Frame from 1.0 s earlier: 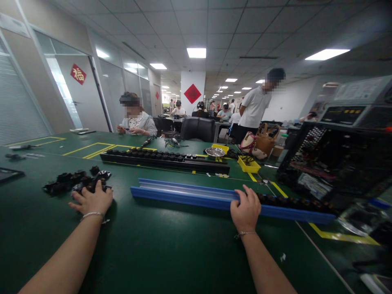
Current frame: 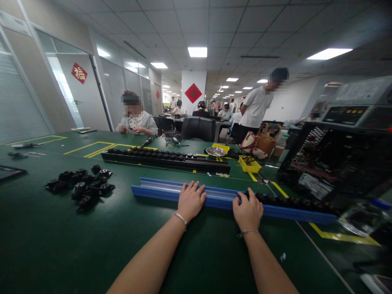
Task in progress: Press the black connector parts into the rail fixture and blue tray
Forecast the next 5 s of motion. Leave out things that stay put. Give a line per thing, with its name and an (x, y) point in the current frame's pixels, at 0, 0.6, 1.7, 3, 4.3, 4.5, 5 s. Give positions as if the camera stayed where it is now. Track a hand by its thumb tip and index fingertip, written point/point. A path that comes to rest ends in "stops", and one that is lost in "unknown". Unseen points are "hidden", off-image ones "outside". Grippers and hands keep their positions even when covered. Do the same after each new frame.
black connector part: (244, 195) (243, 195) (239, 195) (232, 194) (226, 192) stops
right hand: (238, 198)/(238, 194) (238, 199)/(236, 195) (233, 198)/(232, 195) (227, 199)/(227, 195) (222, 201)/(221, 194) stops

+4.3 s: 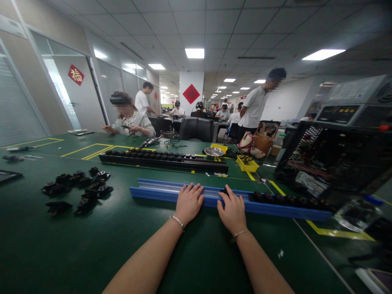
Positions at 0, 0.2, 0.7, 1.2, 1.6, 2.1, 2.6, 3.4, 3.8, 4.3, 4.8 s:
black connector part: (224, 192) (224, 192) (223, 192) (220, 192) (217, 191) (217, 191) (214, 191) (209, 191) (207, 191) stops
right hand: (220, 201)/(219, 194) (220, 201)/(219, 194) (220, 201)/(217, 194) (217, 202)/(214, 194) (215, 205)/(210, 194) (218, 203)/(222, 190) (215, 205)/(217, 190) (212, 208)/(211, 191) (212, 210)/(209, 191) (222, 206)/(219, 192) (222, 206)/(219, 198)

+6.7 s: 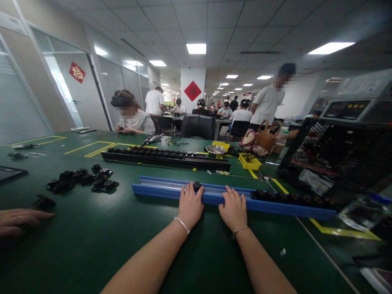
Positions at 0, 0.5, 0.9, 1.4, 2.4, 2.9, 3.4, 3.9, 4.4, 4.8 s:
black connector part: (197, 186) (195, 186) (192, 186) (190, 185) (184, 184) (181, 184) (179, 183) (177, 183) (175, 183) (173, 183)
left hand: (202, 202)/(202, 186) (200, 200)/(199, 186) (198, 201)/(198, 185) (203, 193)/(196, 184) (190, 188)/(191, 186) (186, 187)/(188, 185) (185, 187)/(187, 185) (183, 186)/(185, 185) (181, 185)/(183, 184) (179, 185)/(181, 183)

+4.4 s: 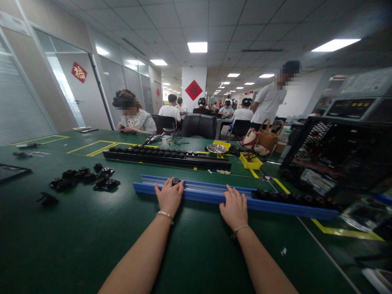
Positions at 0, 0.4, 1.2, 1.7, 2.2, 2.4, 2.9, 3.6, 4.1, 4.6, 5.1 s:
black connector part: (176, 182) (174, 182) (171, 181) (168, 180) (164, 180) (163, 179) (161, 179) (155, 178) (153, 178) (150, 178) (148, 178)
left hand: (182, 184)/(184, 183) (179, 184)/(181, 182) (177, 183)/(178, 181) (174, 182)/(175, 180) (170, 181)/(171, 179) (169, 180)/(170, 179) (167, 180)/(167, 179) (161, 178)/(161, 179) (158, 178)/(156, 177) (156, 177)/(152, 177) (153, 177)/(152, 178)

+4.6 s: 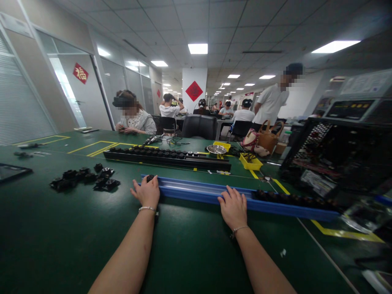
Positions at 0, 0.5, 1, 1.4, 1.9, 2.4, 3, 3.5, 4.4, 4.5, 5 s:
black connector part: (150, 178) (148, 178) (146, 178) (145, 177) (144, 177) (142, 177) (141, 177) (140, 176) (118, 179) (110, 181) (95, 189)
left hand: (155, 177)/(152, 177) (153, 177)/(152, 178) (152, 176)/(148, 176) (150, 176)/(145, 176) (148, 176)/(144, 176) (147, 177)/(149, 178) (146, 176)/(148, 177) (145, 176)/(146, 178) (125, 177)/(119, 177) (117, 179)/(109, 179) (107, 189)/(103, 188)
right hand: (221, 198)/(220, 197) (220, 198)/(220, 197) (221, 198)/(220, 197) (221, 198)/(221, 197) (221, 198)/(221, 197) (222, 198)/(221, 197) (222, 198)/(222, 197) (222, 198)/(222, 197) (222, 198)/(222, 198) (222, 198)/(222, 197) (258, 197)/(265, 189)

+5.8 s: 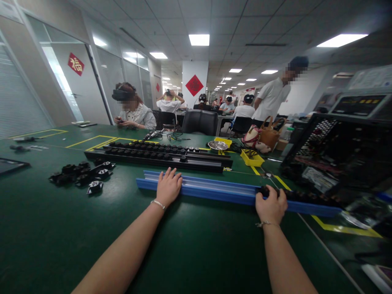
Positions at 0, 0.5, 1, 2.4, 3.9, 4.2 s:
black connector part: (265, 192) (265, 192) (261, 191) (250, 190) (239, 188) (237, 188)
right hand: (260, 193)/(266, 187) (264, 193)/(267, 186) (260, 192)/(261, 187) (250, 191)/(252, 185) (239, 190)/(240, 183) (238, 190)/(239, 183)

